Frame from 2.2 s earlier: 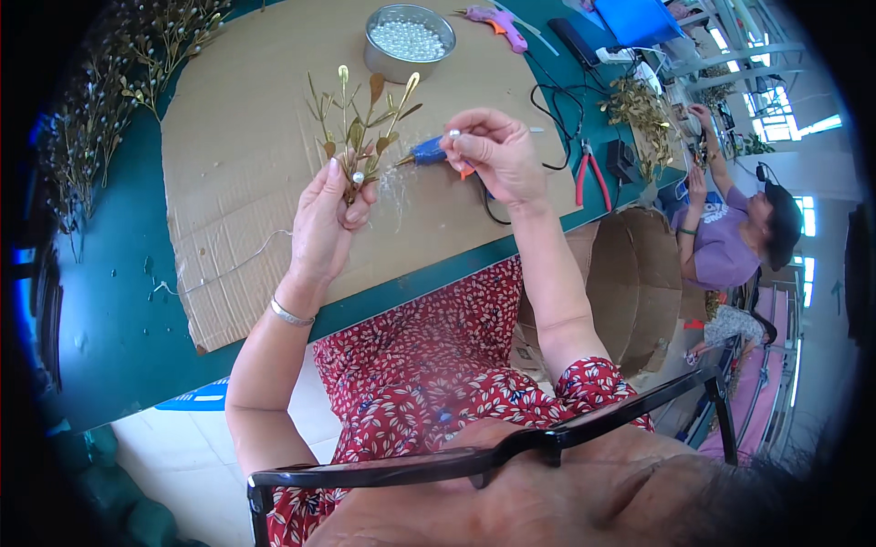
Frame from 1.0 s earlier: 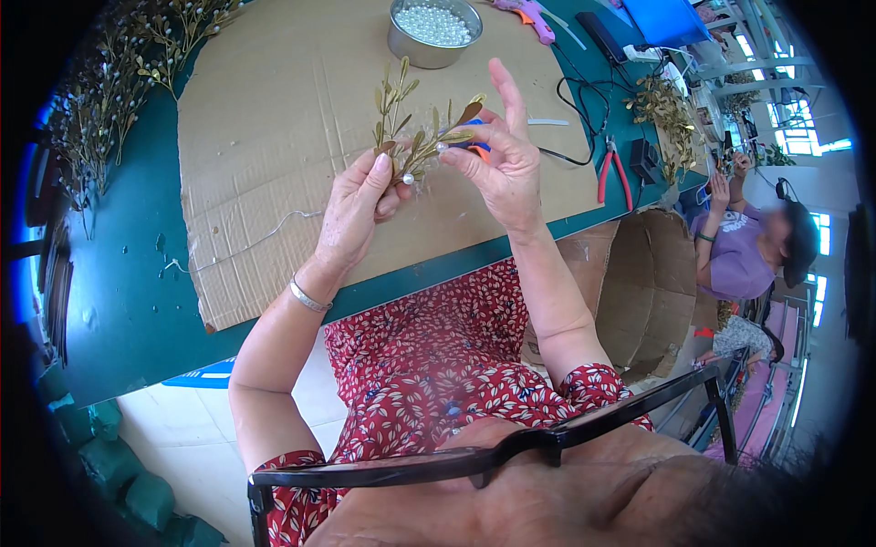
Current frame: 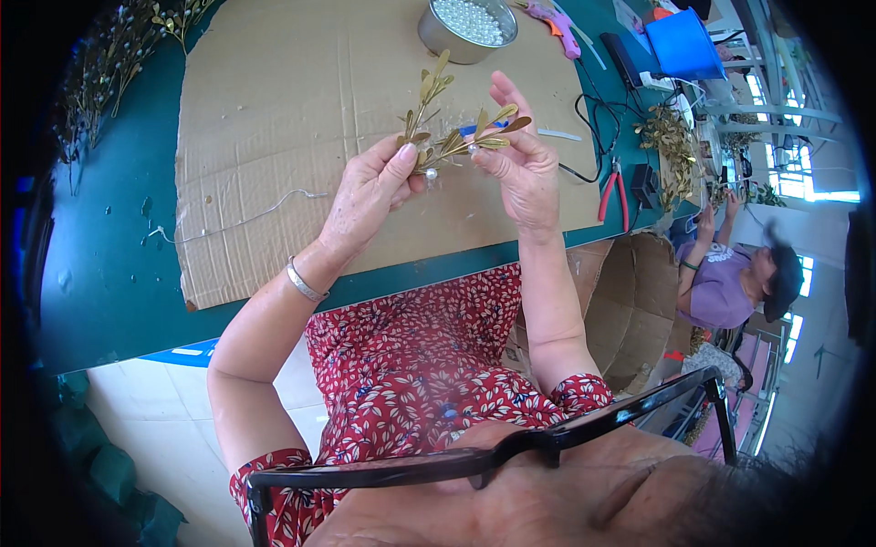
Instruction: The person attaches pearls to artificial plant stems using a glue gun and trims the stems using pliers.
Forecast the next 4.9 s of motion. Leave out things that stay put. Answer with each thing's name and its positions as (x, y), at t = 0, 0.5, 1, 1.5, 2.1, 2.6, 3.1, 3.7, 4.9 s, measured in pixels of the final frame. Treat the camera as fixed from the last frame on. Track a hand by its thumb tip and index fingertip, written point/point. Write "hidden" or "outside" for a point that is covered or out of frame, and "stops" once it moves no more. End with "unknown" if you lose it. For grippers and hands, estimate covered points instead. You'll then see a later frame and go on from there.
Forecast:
gold leafy artificial stem: (430, 139) (416, 144) (417, 140) (418, 136) (413, 132) (413, 94) (424, 93) (445, 111) (439, 112)
blue glue gun: (482, 130) (482, 130) (482, 130) (482, 130) (482, 130) (505, 134) (609, 143) (577, 155) (583, 149)
white pearl bead: (474, 149) (456, 150) (454, 150) (453, 142) (446, 139) (424, 94) (463, 104) hidden hidden
right hand: (470, 163)/(478, 132) (454, 162)/(460, 132) (451, 163)/(457, 129) (452, 154)/(459, 124) (445, 149)/(451, 121) (549, 152)/(560, 136) (617, 201)/(609, 175) (595, 212)/(580, 192) (602, 197)/(598, 166)

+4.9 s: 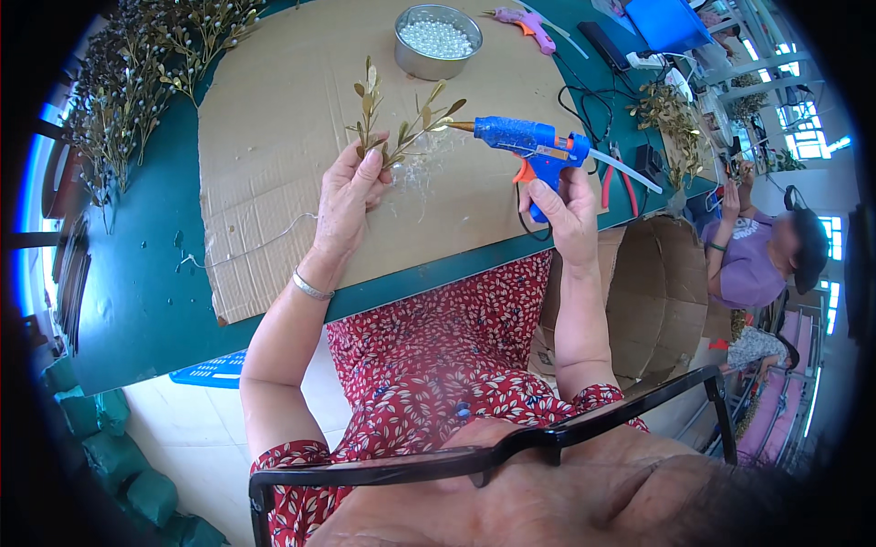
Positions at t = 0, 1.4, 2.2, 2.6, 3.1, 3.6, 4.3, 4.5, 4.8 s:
gold leafy artificial stem: (387, 137) (325, 118) (404, 127) (403, 124) (401, 126) (399, 129) (391, 130) (377, 127) (392, 131)
blue glue gun: (534, 141) (469, 140) stops
white pearl bead: hidden (357, 112) hidden hidden hidden hidden hidden (409, 126) (387, 117)
white pearl bead: hidden (411, 34) (477, 128) (471, 122) (471, 122) (465, 124) (460, 121) (429, 106) (376, 83)
left hand: (373, 152)/(385, 136) (317, 140)/(337, 127) (393, 145)/(398, 125) (394, 145)/(395, 122) (394, 147)/(391, 122) (388, 150)/(386, 125) (390, 152)/(379, 122) (370, 147)/(373, 130) (370, 148)/(397, 139)
right hand: (538, 181)/(536, 153) (416, 41)/(414, 36) (479, 139)/(485, 125) (475, 133)/(482, 119) (473, 132)/(478, 120) (468, 132)/(474, 124) (436, 148)/(442, 143) (533, 178)/(528, 181) (584, 158)/(577, 180)

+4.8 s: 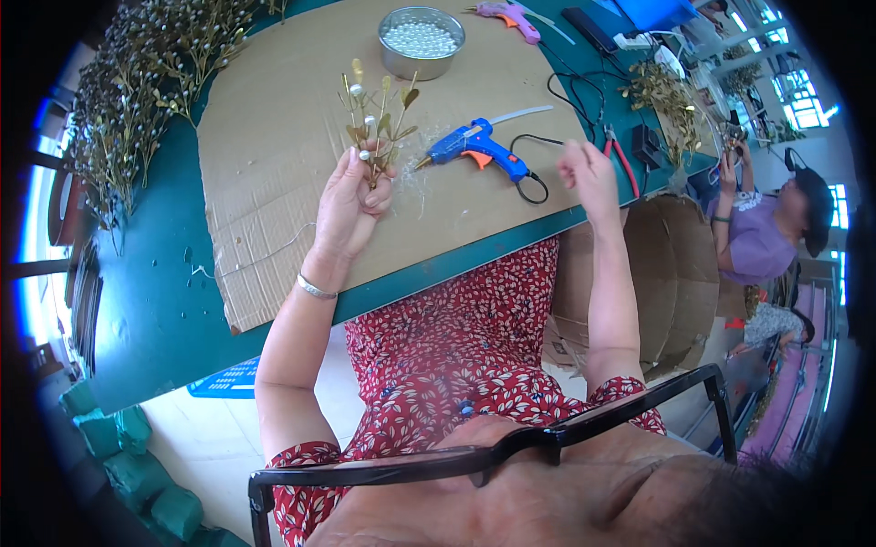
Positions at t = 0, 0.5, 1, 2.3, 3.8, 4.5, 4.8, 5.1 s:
gold leafy artificial stem: (376, 134) (363, 142) (359, 151) (359, 147) (305, 123) (326, 123) (364, 133) (369, 136)
blue glue gun: (468, 141) (482, 122) (475, 181) (449, 181) (459, 132) stops
white pearl bead: (370, 122) (347, 126) (352, 136) (378, 142) (296, 112) (324, 115) (366, 123) (390, 135)
white pearl bead: (356, 90) (327, 98) (336, 105) (388, 116) (275, 87) (310, 87) (358, 94) (400, 110)
white pearl bead: hidden hidden hidden hidden hidden (418, 81) (427, 153) (406, 166)
left hand: (356, 153)/(382, 141) (341, 163)/(367, 156) (342, 169)/(363, 160) (344, 167)/(343, 150) (289, 152)/(303, 138) (307, 150)/(320, 139) (345, 154)/(349, 144) (356, 160)/(350, 145)
right hand: (573, 142)/(569, 164) (518, 167)/(516, 157) (479, 228)/(470, 205) (449, 222)/(443, 208) (445, 41)/(448, 35) (419, 86)/(412, 76) (430, 159)/(425, 145) (408, 174)/(408, 159)

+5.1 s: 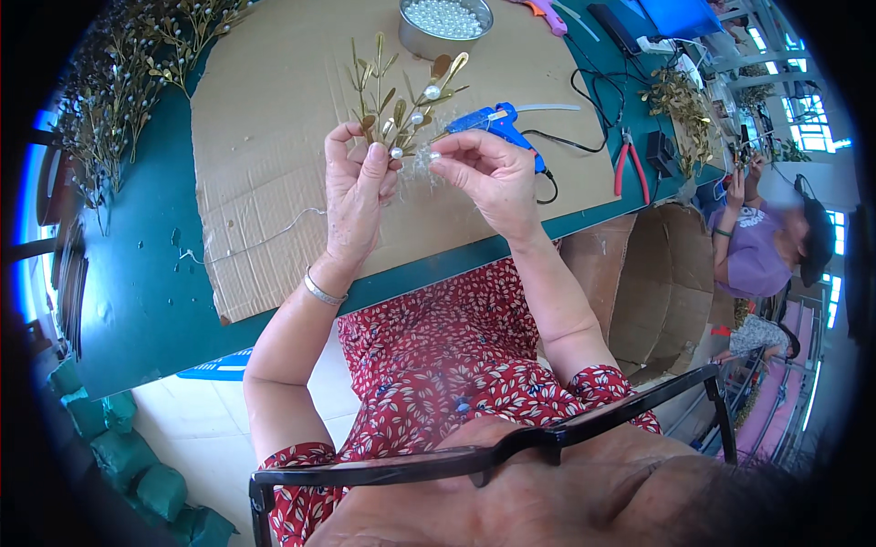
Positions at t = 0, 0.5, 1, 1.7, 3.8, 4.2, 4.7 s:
gold leafy artificial stem: (391, 118) (392, 121) (390, 121) (387, 123) (383, 119) (404, 114) (422, 117)
blue glue gun: (490, 123) (490, 123) (490, 123) (490, 123) (497, 129) (622, 156) (570, 157)
white pearl bead: (416, 119) (420, 119) (419, 121) (420, 123) (354, 136) (372, 134) (390, 132)
white pearl bead: (431, 92) (439, 94) (440, 98) (445, 102) (354, 94) (377, 94) (402, 96)
white pearl bead: (434, 157) (419, 152) (414, 156) (407, 157) (343, 150) (365, 152) (382, 147)
left hand: (375, 145)/(367, 126) (375, 145)/(367, 125) (376, 147)/(364, 128) (375, 147)/(361, 127) (381, 169)/(403, 146) (384, 158)/(414, 143) (400, 156)/(426, 145)
right hand: (435, 167)/(437, 149) (420, 165)/(423, 146) (416, 165)/(417, 148) (411, 160)/(411, 151) (527, 166)/(532, 154) (607, 218)/(597, 177) (568, 210)/(549, 189)

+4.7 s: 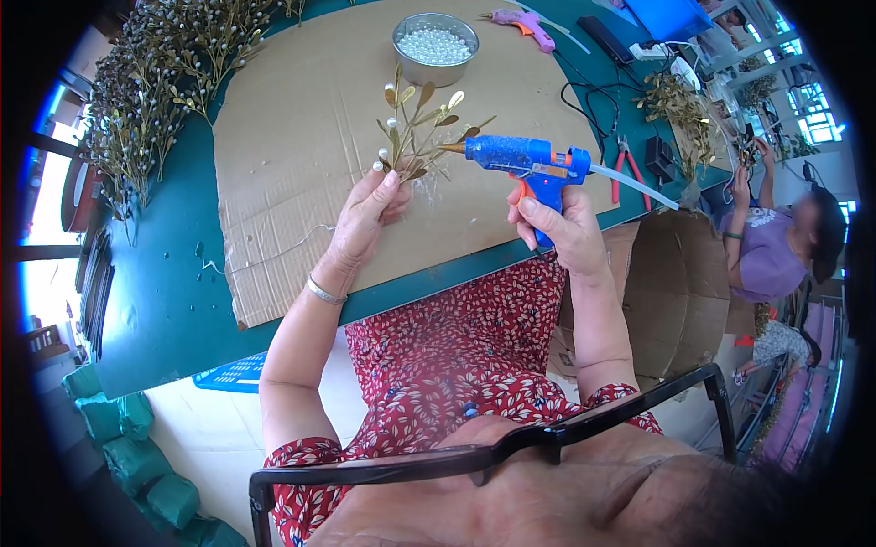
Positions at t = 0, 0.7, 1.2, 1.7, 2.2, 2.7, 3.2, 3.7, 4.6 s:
gold leafy artificial stem: (409, 139) (421, 147) (420, 151) (426, 160) (424, 163) (423, 162) (424, 155) (377, 121) (315, 123)
blue glue gun: (531, 160) (514, 149) (516, 150) (513, 151) (512, 153) (510, 153) (508, 148) (555, 133) (455, 144)
white pearl bead: (383, 153) (409, 129) (414, 132) (421, 140) (419, 144) (418, 143) (419, 135) (356, 115) hidden
white pearl bead: (391, 123) (416, 94) (421, 97) (431, 106) (430, 111) (429, 109) (429, 103) (350, 84) (289, 118)
white pearl bead: (378, 165) (394, 154) (395, 155) (401, 161) (399, 164) (399, 164) (401, 156) (354, 143) (298, 144)
left hand: (391, 172)/(415, 163) (401, 173)/(418, 176) (402, 174)/(414, 184) (406, 180)/(417, 187) (404, 182)/(403, 209) (405, 182)/(405, 205) (405, 175)/(415, 188) (368, 156)/(390, 154) (304, 149)/(329, 137)
right hand: (527, 203)/(513, 189) (516, 186)/(506, 186) (519, 185)/(511, 191) (521, 183)/(515, 192) (522, 186)/(520, 193) (520, 187)/(517, 193) (519, 181)/(511, 188) (570, 150)/(538, 149) (474, 84)/(483, 83)

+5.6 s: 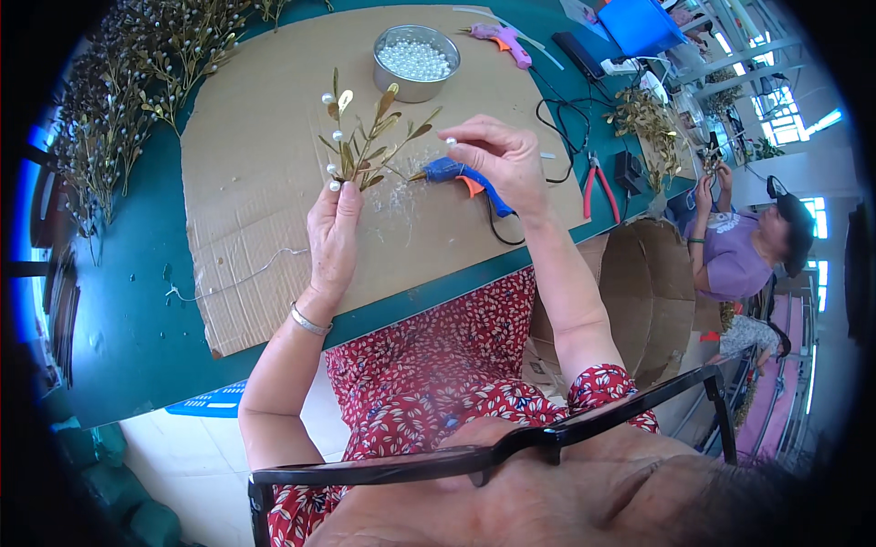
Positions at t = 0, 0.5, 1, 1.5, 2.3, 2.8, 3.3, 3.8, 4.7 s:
gold leafy artificial stem: (360, 148) (370, 150) (406, 166) (412, 168) (403, 165) (416, 176) (413, 179) stops
white pearl bead: (337, 135) (349, 136) (392, 151) (401, 152) (388, 144) (406, 156) stops
white pearl bead: (327, 98) (341, 98) (395, 110) (407, 112) (391, 107) (412, 117) stops
white pearl bead: (331, 168) (341, 167) (373, 176) (382, 177) (372, 173) (385, 179) stops
white pearl bead: (450, 142) (454, 165) (442, 174) (458, 173) (481, 173) (439, 176) (431, 181) (427, 179) (424, 179)
left hand: (346, 182)/(362, 168) (360, 184)/(373, 173) (392, 199)/(388, 190) (400, 200)/(399, 190) (385, 194)/(393, 193) (401, 204)/(402, 192) stops
right hand: (451, 150)/(443, 136) (456, 172)/(448, 158) (448, 181)/(455, 159) (444, 185)/(445, 163) (481, 181)/(479, 168) (441, 188)/(442, 166) (431, 193)/(433, 170) (428, 188)/(424, 167) (424, 188)/(422, 173)

